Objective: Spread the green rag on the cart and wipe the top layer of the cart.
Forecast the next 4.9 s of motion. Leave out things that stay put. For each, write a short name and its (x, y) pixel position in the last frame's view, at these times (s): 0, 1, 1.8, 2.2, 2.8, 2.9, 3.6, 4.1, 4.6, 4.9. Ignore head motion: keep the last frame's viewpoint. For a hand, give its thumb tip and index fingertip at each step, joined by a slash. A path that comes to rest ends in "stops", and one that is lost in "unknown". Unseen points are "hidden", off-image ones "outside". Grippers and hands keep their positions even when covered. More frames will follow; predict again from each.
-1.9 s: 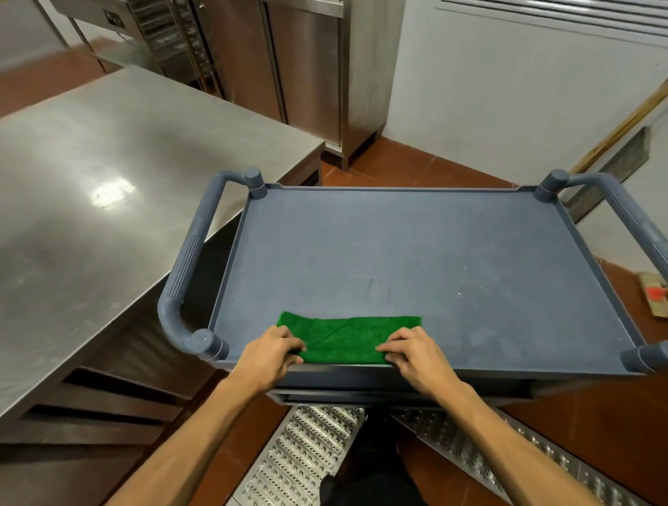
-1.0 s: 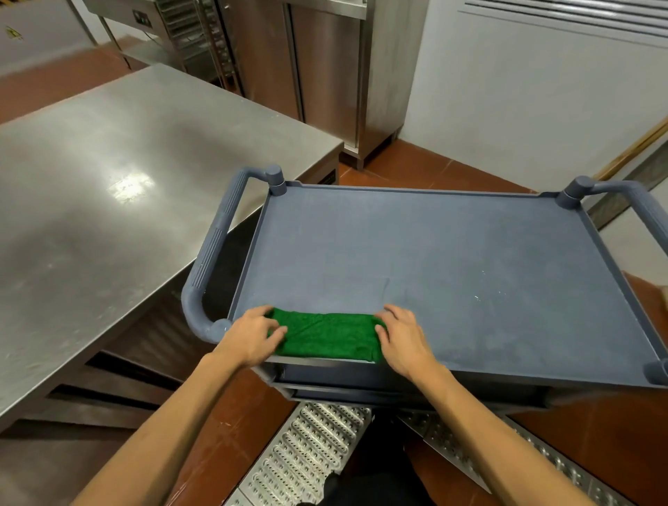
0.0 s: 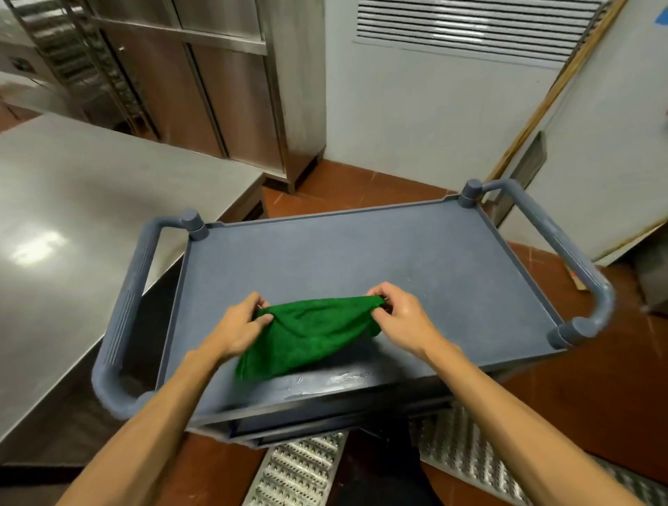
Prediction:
green rag: (310, 332) (437, 180) (426, 223) (430, 242) (436, 281) (435, 288) (432, 330) (420, 348) (371, 365) (326, 374)
left hand: (268, 318)/(264, 316) (398, 188)/(390, 176) (385, 247)/(394, 241) (388, 265)/(398, 260) (387, 305)/(396, 301) (386, 314)/(395, 310) (374, 367)/(387, 356) (359, 382)/(365, 372) (297, 403)/(305, 389) (249, 417)/(264, 402)
right hand: (380, 312)/(366, 305) (488, 168)/(479, 160) (477, 246)/(462, 240) (486, 270)/(471, 264) (498, 315)/(481, 307) (500, 323)/(483, 314) (504, 362)/(485, 352) (485, 357)/(475, 345) (434, 362)/(424, 354) (391, 366)/(382, 359)

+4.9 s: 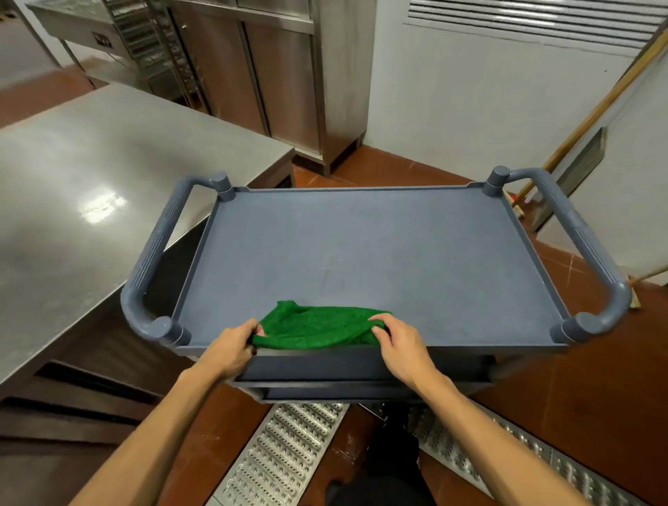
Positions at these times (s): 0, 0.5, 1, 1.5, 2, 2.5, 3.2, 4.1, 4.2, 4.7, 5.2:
green rag: (316, 326) (300, 308) (303, 308) (319, 323) (364, 323) (441, 319) (499, 302) (463, 267) (452, 266) (373, 273) (299, 295)
left hand: (243, 351)/(258, 340) (240, 305)/(237, 296) (270, 337)/(274, 310) (286, 352)/(287, 342) (336, 344)/(339, 338) (417, 335)/(419, 331) (492, 283)/(490, 284) (449, 276)/(452, 251) (438, 273)/(441, 249) (362, 282)/(356, 261) (257, 313)/(250, 304)
right hand: (376, 327)/(370, 320) (358, 279)/(358, 269) (342, 326)/(330, 312) (373, 343)/(358, 344) (424, 344)/(408, 342) (502, 344)/(487, 342) (492, 332)/(512, 293) (478, 285)/(474, 257) (468, 283)/(465, 256) (383, 283)/(385, 257) (277, 318)/(288, 282)

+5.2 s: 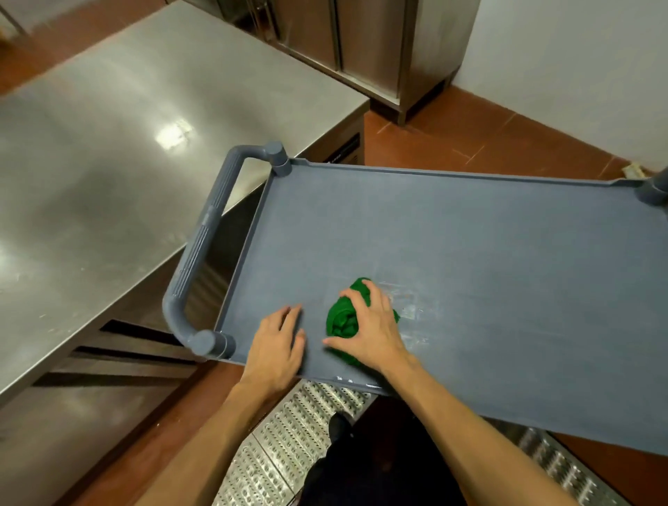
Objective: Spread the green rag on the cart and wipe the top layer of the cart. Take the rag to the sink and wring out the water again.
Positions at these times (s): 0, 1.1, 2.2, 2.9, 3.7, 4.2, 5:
green rag: (353, 316) (397, 301) (479, 331) (341, 330) (333, 326) (175, 336) outside
left hand: (302, 329)/(296, 309) (305, 327)/(302, 309) (353, 323)/(351, 304) (316, 323)/(317, 305) (298, 299)/(315, 289) (130, 322)/(168, 308) outside
right hand: (324, 342)/(342, 295) (385, 302)/(410, 274) (478, 326)/(508, 301) (327, 337)/(344, 301) (318, 308)/(328, 302) (127, 362)/(151, 313) outside

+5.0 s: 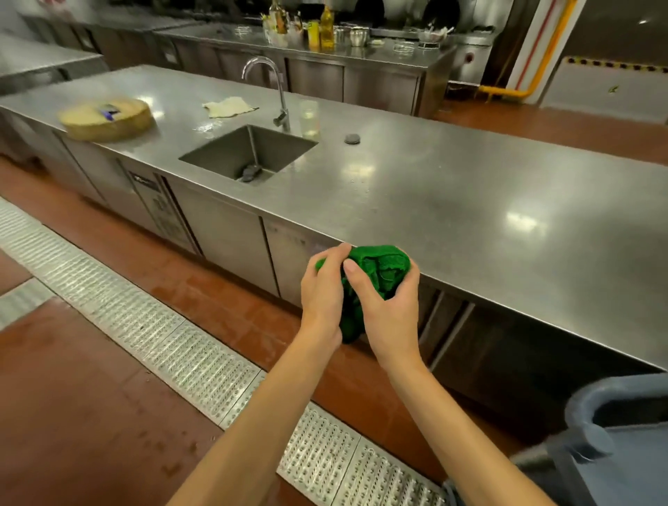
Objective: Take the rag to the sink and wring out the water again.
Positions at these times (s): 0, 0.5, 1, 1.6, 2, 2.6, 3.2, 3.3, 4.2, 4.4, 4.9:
green rag: (369, 280) (282, 218) (258, 145) (239, 105) (236, 86) (240, 84) (240, 87) (240, 88) (245, 108) (258, 106) (299, 121)
left hand: (353, 247)/(350, 253) (268, 199)/(251, 212) (236, 119)/(266, 138) (239, 99)/(248, 102) (240, 80)/(238, 81) (244, 82)/(245, 86) (247, 88)/(249, 82) (248, 90)/(248, 85) (254, 96)/(257, 104) (261, 90)/(265, 97) (292, 112)/(299, 106)
right hand: (347, 265)/(384, 249) (282, 194)/(296, 197) (253, 129)/(262, 134) (252, 128)/(244, 88) (238, 100)/(247, 82) (233, 98)/(235, 95) (231, 99)/(231, 93) (231, 100)/(234, 95) (241, 105)/(244, 113) (256, 105)/(265, 115) (297, 133)/(308, 143)

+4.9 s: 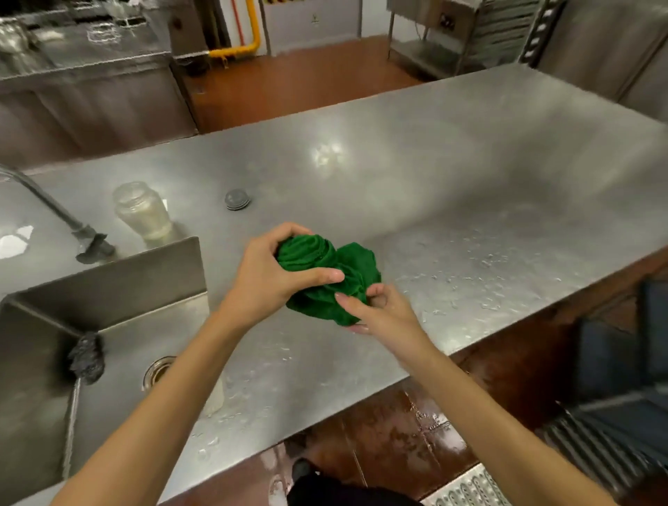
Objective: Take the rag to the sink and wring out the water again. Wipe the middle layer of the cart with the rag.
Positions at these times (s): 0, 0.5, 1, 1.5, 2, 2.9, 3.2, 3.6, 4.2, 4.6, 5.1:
green rag: (330, 276) outside outside outside outside outside outside outside outside outside outside
left hand: (338, 279)/(317, 253) outside outside outside outside outside outside outside outside outside outside
right hand: (338, 299)/(359, 296) (658, 411)/outside outside outside outside outside outside outside outside outside outside

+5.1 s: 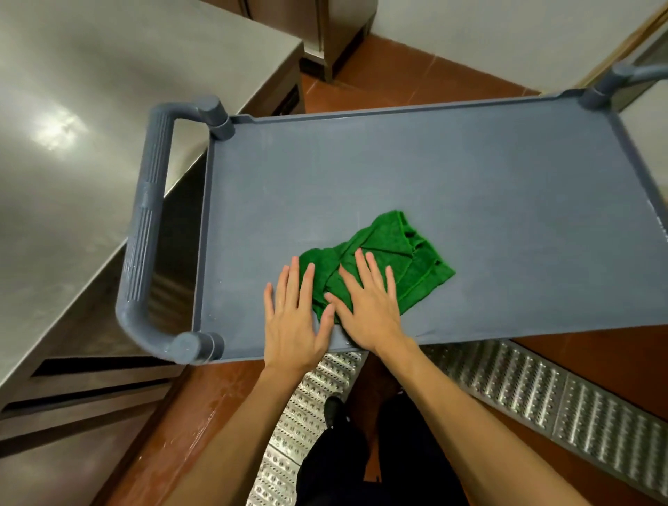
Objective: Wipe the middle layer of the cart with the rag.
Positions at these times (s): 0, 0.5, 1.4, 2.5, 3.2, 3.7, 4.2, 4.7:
green rag: (376, 266) (395, 284) (436, 287) (304, 244) (224, 229) (270, 274) (385, 264) (532, 270)
left hand: (329, 303)/(307, 268) (324, 301)/(303, 270) (282, 304)/(269, 273) (281, 301)/(252, 268) (262, 296)/(223, 261) (259, 296)/(237, 263) (262, 296)/(248, 268) (271, 293)/(251, 274)
right hand: (330, 292)/(342, 263) (388, 333)/(378, 304) (436, 331)/(434, 301) (291, 279)/(288, 251) (215, 269)/(211, 251) (288, 307)/(268, 287) (393, 295)/(389, 269) (546, 307)/(544, 274)

